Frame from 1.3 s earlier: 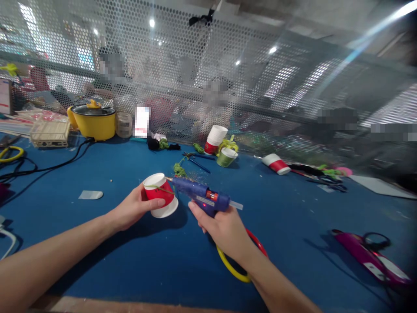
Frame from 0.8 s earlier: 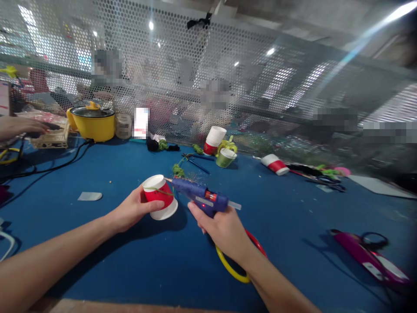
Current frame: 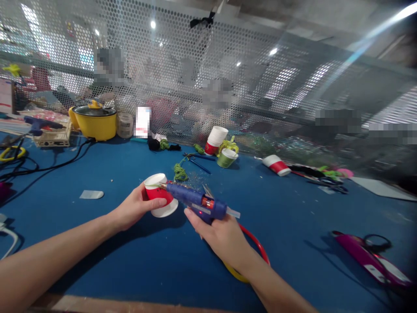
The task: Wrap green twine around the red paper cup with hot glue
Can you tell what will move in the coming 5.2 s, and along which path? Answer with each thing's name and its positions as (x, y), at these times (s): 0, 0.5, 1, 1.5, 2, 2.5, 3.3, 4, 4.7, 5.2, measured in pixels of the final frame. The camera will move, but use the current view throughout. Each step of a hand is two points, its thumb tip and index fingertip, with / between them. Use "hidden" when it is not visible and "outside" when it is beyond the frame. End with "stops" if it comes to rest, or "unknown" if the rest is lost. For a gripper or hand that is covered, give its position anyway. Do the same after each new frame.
red and white paper cup: (161, 195) (161, 195) (161, 196) (160, 195) (161, 195) (161, 196) (164, 205) (165, 210) (165, 215) (162, 217)
blue hot glue gun: (200, 203) (201, 202) (205, 195) (232, 170) (233, 183) (223, 181) (226, 188) stops
left hand: (167, 200)/(168, 184) (168, 200)/(168, 184) (167, 202)/(169, 184) (167, 199)/(163, 183) (167, 199)/(162, 182) (167, 200)/(163, 183) (171, 210)/(169, 191) (170, 216)/(170, 196) (169, 221)/(176, 200) (168, 217)/(173, 203)
right hand: (187, 210)/(182, 207) (188, 209)/(182, 204) (192, 202)/(192, 210) (219, 175)/(225, 184) (229, 183)/(232, 196) (223, 183)/(228, 193) (181, 196)/(183, 201) (183, 195)/(186, 200) (182, 200)/(176, 201) (180, 203)/(174, 204)

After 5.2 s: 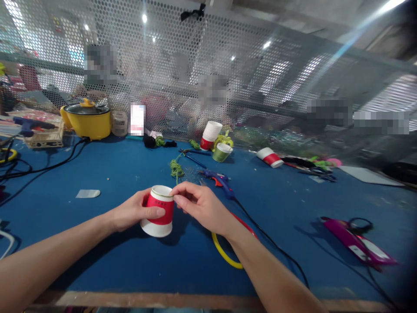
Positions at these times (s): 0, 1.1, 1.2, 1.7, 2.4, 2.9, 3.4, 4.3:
red and white paper cup: (159, 211) (158, 204) (158, 204) (157, 204) stops
left hand: (165, 211)/(170, 198) (161, 192)/(163, 182) (161, 192)/(163, 182) (164, 195)/(163, 182) (165, 203)/(163, 179) (165, 200)/(162, 181) (165, 199)/(162, 180) (163, 193)/(162, 180)
right hand: (175, 197)/(171, 198) (171, 195)/(166, 195) (171, 195)/(166, 195) (170, 195)/(166, 196) (166, 196)/(162, 197) (168, 195)/(162, 197) (168, 196)/(166, 193) (167, 194)/(161, 196)

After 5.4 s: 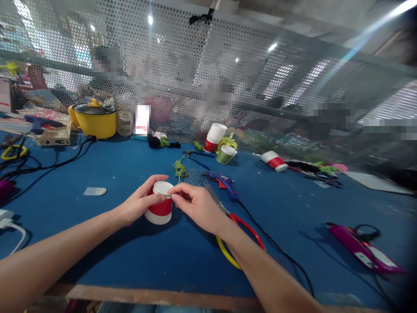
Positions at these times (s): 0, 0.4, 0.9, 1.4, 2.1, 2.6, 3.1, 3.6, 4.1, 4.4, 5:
red and white paper cup: (160, 203) (161, 203) (161, 204) (162, 199) (158, 197) (159, 192) stops
blue hot glue gun: (225, 182) (225, 182) (225, 182) (225, 182) (225, 182) (229, 174) (231, 168) (207, 186) (200, 193) stops
left hand: (168, 196)/(168, 179) (166, 196)/(168, 179) (164, 193)/(167, 179) (165, 189)/(164, 181) (165, 188)/(159, 171) (170, 195)/(163, 175) stops
right hand: (174, 196)/(167, 197) (174, 195)/(167, 196) (174, 195)/(167, 196) (173, 196)/(170, 183) (164, 216)/(171, 215) (212, 173)/(212, 177) (232, 180)/(232, 175) (192, 198)/(188, 199) (188, 203)/(186, 206) stops

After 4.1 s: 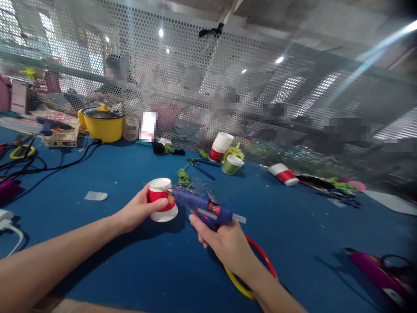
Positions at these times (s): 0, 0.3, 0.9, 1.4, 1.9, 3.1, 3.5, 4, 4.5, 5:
right hand: (191, 215)/(189, 218) (190, 215)/(188, 217) (189, 215)/(188, 218) (194, 210)/(195, 215) (193, 214)/(192, 218) (197, 212)/(198, 218) (196, 212)/(197, 216) (191, 219)/(191, 227) (195, 216)/(194, 223) (194, 216)/(194, 222)

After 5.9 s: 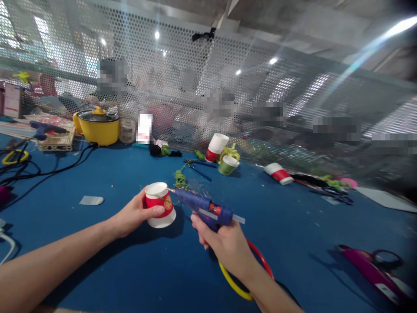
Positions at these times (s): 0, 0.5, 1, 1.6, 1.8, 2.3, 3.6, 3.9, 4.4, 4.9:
red and white paper cup: (160, 205) (159, 204) (159, 204) (160, 206) (161, 206) (160, 207) (161, 212) (162, 215) (162, 218) (162, 224)
blue hot glue gun: (207, 208) (204, 211) (203, 209) (232, 181) (231, 185) (229, 196) stops
left hand: (165, 207)/(165, 190) (165, 206)/(165, 191) (165, 206)/(165, 189) (164, 208)/(165, 193) (165, 208)/(165, 192) (164, 208)/(166, 194) (166, 216)/(168, 199) (166, 218)/(169, 200) (166, 222)/(171, 203) (163, 223)/(175, 213)
right hand: (193, 215)/(194, 224) (190, 218)/(192, 230) (189, 218)/(189, 224) (223, 180)/(228, 191) (226, 186)/(235, 200) (179, 206)/(182, 201) (183, 200)/(183, 206) (181, 199)/(181, 204) (180, 201)/(179, 202) (179, 205)/(173, 203)

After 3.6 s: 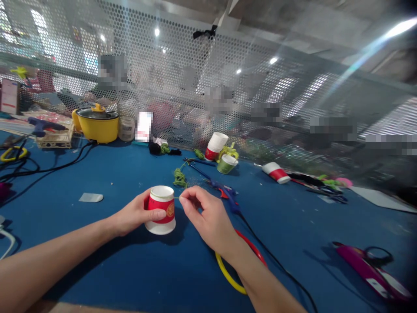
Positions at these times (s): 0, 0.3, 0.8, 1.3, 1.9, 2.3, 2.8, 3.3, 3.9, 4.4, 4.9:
red and white paper cup: (161, 210) (162, 212) (162, 215) (162, 221) (157, 224) (159, 223) (156, 223) (154, 223) (154, 223) (155, 220) (150, 198)
left hand: (166, 213)/(168, 197) (166, 215)/(169, 197) (166, 219)/(170, 201) (163, 220)/(174, 210) (161, 218)/(170, 206) (163, 220)/(172, 206) (165, 211)/(167, 184) (164, 211)/(167, 186) (164, 209)/(168, 187) (160, 204)/(165, 185) (152, 186)/(151, 168)
right hand: (183, 197)/(182, 203) (181, 196)/(180, 201) (180, 198)/(178, 199) (178, 202)/(173, 200) (176, 207)/(173, 207) (174, 210)/(172, 210) (170, 210)/(168, 211) (169, 211)/(166, 211) (168, 210)/(165, 211) (170, 214)/(170, 215) (167, 241)/(163, 248)

